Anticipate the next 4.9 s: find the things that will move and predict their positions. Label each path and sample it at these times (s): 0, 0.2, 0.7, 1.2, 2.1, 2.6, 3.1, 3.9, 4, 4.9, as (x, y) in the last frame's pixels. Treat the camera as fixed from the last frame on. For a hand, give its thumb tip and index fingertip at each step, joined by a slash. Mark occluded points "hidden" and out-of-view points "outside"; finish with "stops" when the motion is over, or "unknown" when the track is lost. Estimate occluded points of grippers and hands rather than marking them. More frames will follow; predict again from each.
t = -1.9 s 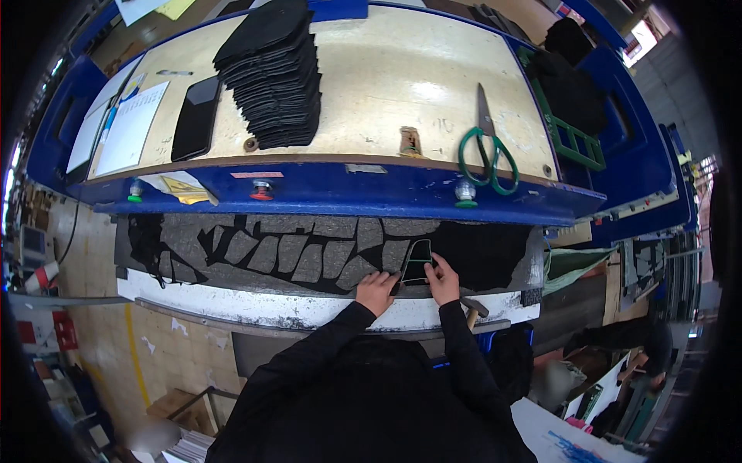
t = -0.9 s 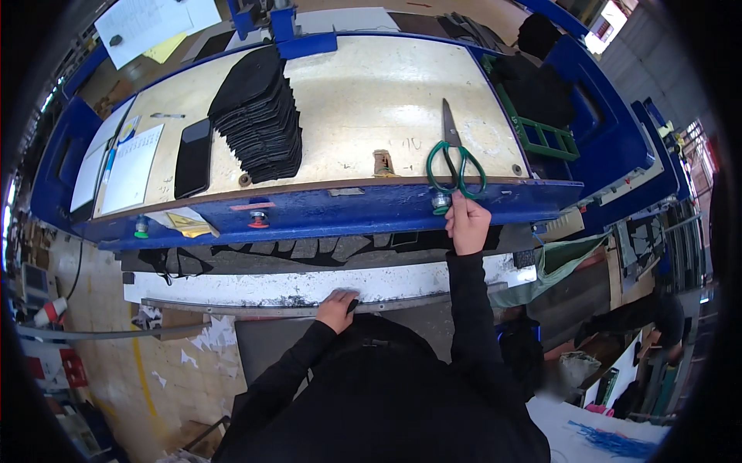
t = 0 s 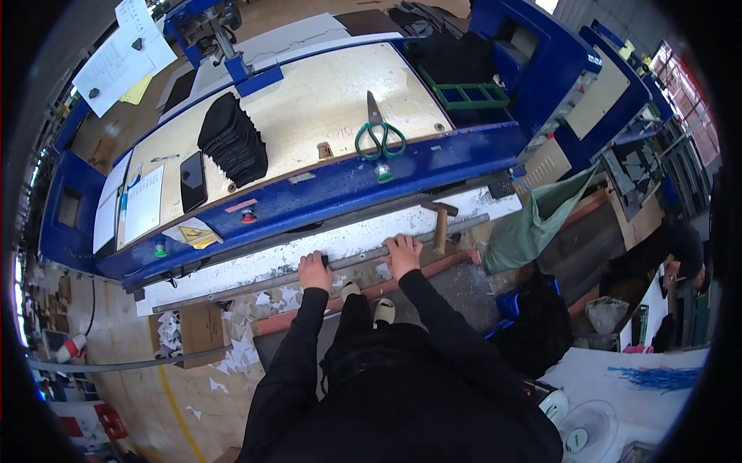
small green cutting die: (365, 190) (365, 190) (365, 190) (374, 202) (435, 216) (428, 224) stops
gray sliding cutting table with white edge: (336, 240) (330, 242) (324, 247) (324, 280) stops
black cut fabric piece: (325, 260) (325, 259) (331, 267) (343, 236) (385, 220) (365, 289) (325, 280) (282, 263) (276, 254) (162, 77)
black cut fabric piece: hidden hidden hidden hidden (423, 227) (407, 271) (333, 283) (283, 268) (277, 260) (164, 80)
left hand: (325, 268)/(320, 258) (325, 267)/(319, 258) (332, 276)/(325, 263) (343, 237)/(347, 226) (395, 228)/(389, 219) (341, 266)/(367, 259) (290, 264)/(331, 252) (278, 245)/(290, 248) (271, 235)/(285, 227) (177, 72)/(185, 63)
right hand: (383, 259)/(387, 244) (383, 256)/(387, 242) (383, 261)/(392, 249) (361, 217)/(372, 211) (419, 232)/(425, 219) (411, 266)/(405, 258) (338, 275)/(337, 272) (289, 278)/(293, 288) (282, 269)/(281, 282) (283, 267)/(279, 268)

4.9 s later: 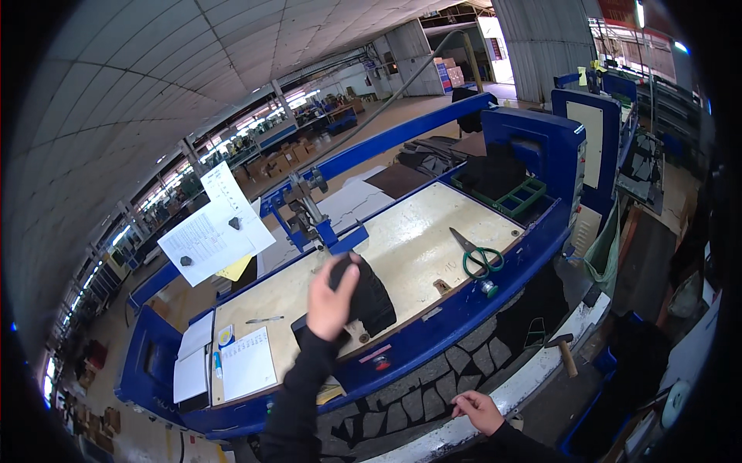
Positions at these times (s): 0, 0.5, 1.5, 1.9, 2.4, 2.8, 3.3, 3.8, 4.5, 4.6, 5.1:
black cut fabric piece: (343, 272) (343, 242) hidden hidden hidden hidden hidden hidden hidden hidden hidden
black cut fabric piece: (345, 274) (345, 244) hidden hidden hidden hidden hidden hidden hidden hidden hidden
left hand: (363, 268)/(363, 259) (351, 251)/(341, 223) unknown
right hand: (462, 399)/(455, 402) (478, 404)/(473, 408) (504, 402)/(501, 404) (542, 444)/(541, 446) (550, 420)/(554, 420) (585, 385)/(584, 387) (649, 213)/(650, 191) (612, 296)/(610, 292) (594, 391)/(592, 395) (595, 373)/(593, 378) (591, 410)/(590, 416)

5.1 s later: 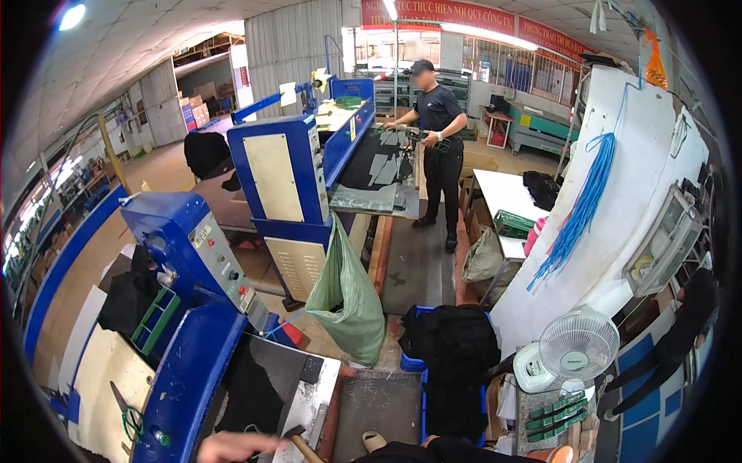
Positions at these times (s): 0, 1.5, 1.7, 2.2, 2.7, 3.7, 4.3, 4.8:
small green cutting die: (253, 432) (253, 444) (250, 448) outside (283, 444) (239, 430) (222, 369) (222, 369)
black fabric sheet with cut-outs: (248, 402) (248, 402) (248, 402) (248, 402) (257, 422) (278, 443) (271, 432) (273, 403)
left hand: outside/(273, 456) outside outside outside (244, 459)/(237, 459) outside outside (247, 423)/(243, 429)
right hand: (419, 443)/(425, 445) (261, 450)/(255, 443) (250, 443)/(247, 440) outside (298, 444)/(296, 441) (253, 412)/(250, 409) (256, 385)/(257, 380) (251, 348)/(251, 342)

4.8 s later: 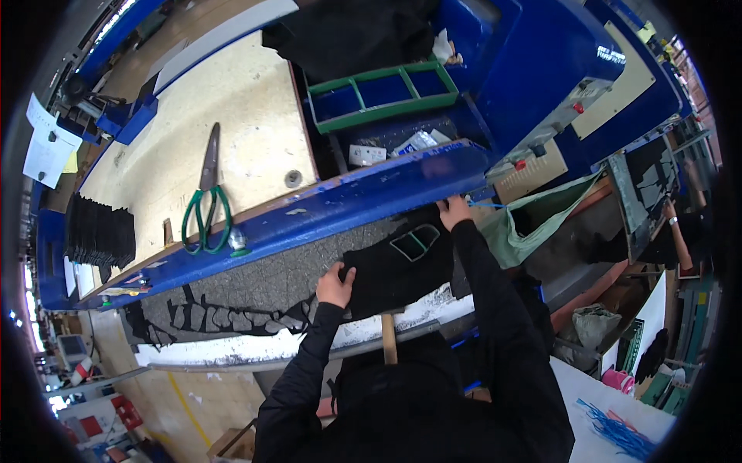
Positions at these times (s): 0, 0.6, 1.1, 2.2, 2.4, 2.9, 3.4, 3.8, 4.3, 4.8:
small green cutting die: (414, 242) (414, 242) (399, 239) (349, 300) (352, 299) (360, 298) (364, 296) (362, 293) (363, 291) (347, 274)
black fabric sheet with cut-outs: (394, 266) (401, 253) (365, 278) (345, 280) stops
gray sliding cutting table with white edge: (290, 324) (290, 324) (290, 324) (290, 324) (290, 324) (290, 324) (290, 324) (290, 324) (290, 324) (286, 306)
left hand: (354, 269)/(342, 267) (350, 255)/(338, 247) (373, 301)/(371, 279) (351, 315)/(351, 306) (351, 316)/(348, 306) (359, 307)/(345, 292) (356, 311)/(344, 301) (352, 307)/(343, 298) (340, 314)/(332, 301) (281, 339)/(279, 340)
right hand: (439, 201)/(443, 194) (444, 195)/(447, 185) (422, 230)/(421, 214) (372, 289)/(367, 267) (380, 283)/(364, 272) (389, 298)/(386, 275) (389, 300)/(385, 280) (388, 295)/(386, 278) (383, 301)/(382, 279) (345, 289)/(348, 285)

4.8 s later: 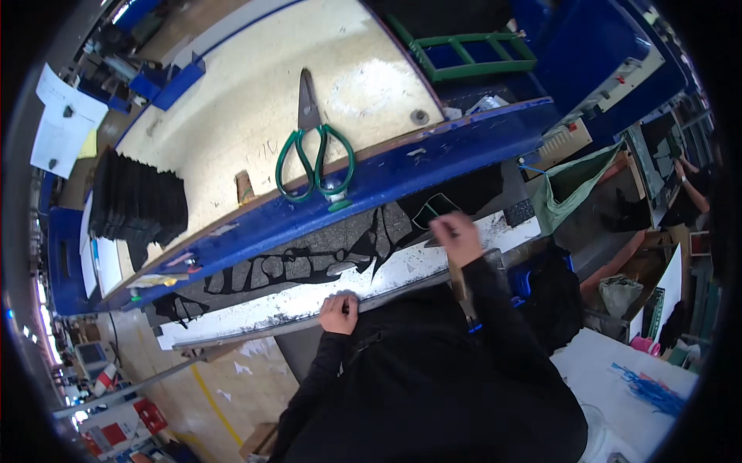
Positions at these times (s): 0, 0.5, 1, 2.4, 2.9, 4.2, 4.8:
small green cutting die: (435, 211) hidden hidden (456, 253) (476, 231) (430, 217) (433, 216)
gray sliding cutting table with white edge: (342, 272) (336, 256) (338, 231) (348, 304) stops
black cut fabric piece: hidden hidden hidden hidden hidden (390, 312) (394, 261)
left hand: (351, 299)/(348, 301) (341, 272)/(338, 279) (328, 253)/(326, 257) (421, 266)/(417, 265) (445, 273)/(435, 258) (396, 323)/(389, 295) (404, 264)/(404, 255)
right hand: (434, 225)/(436, 223) (363, 248)/(364, 259) (386, 268)/(377, 239) (431, 258)/(454, 251) (467, 222)/(474, 224) (450, 238)/(440, 229) (455, 230)/(436, 220)

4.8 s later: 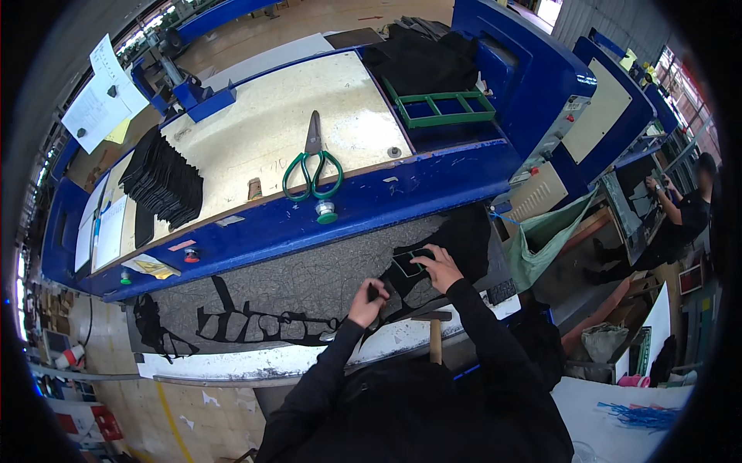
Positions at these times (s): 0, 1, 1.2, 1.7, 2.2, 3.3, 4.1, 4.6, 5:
small green cutting die: (413, 262) (414, 264) (415, 265) (414, 267) (413, 258) (413, 258) (408, 267) (393, 267) (415, 251)
black cut fabric piece: (373, 294) (387, 276) (388, 275) (386, 274) (357, 359) (362, 357) (370, 342) (375, 314) (393, 287)
left hand: (383, 298)/(383, 289) (395, 274)/(394, 263) (395, 274)/(394, 264) (392, 273)/(393, 263) (364, 355)/(361, 350) (367, 357)/(361, 353) (380, 341)/(374, 337) (386, 310)/(381, 310) (402, 288)/(399, 279)
right hand: (432, 271)/(415, 260) (427, 276)/(429, 255) (431, 278)/(429, 256) (435, 274)/(431, 251) (390, 293)/(385, 289) (443, 335)/(446, 333) (417, 271)/(424, 276) (407, 270)/(411, 267) (435, 246)/(445, 251)

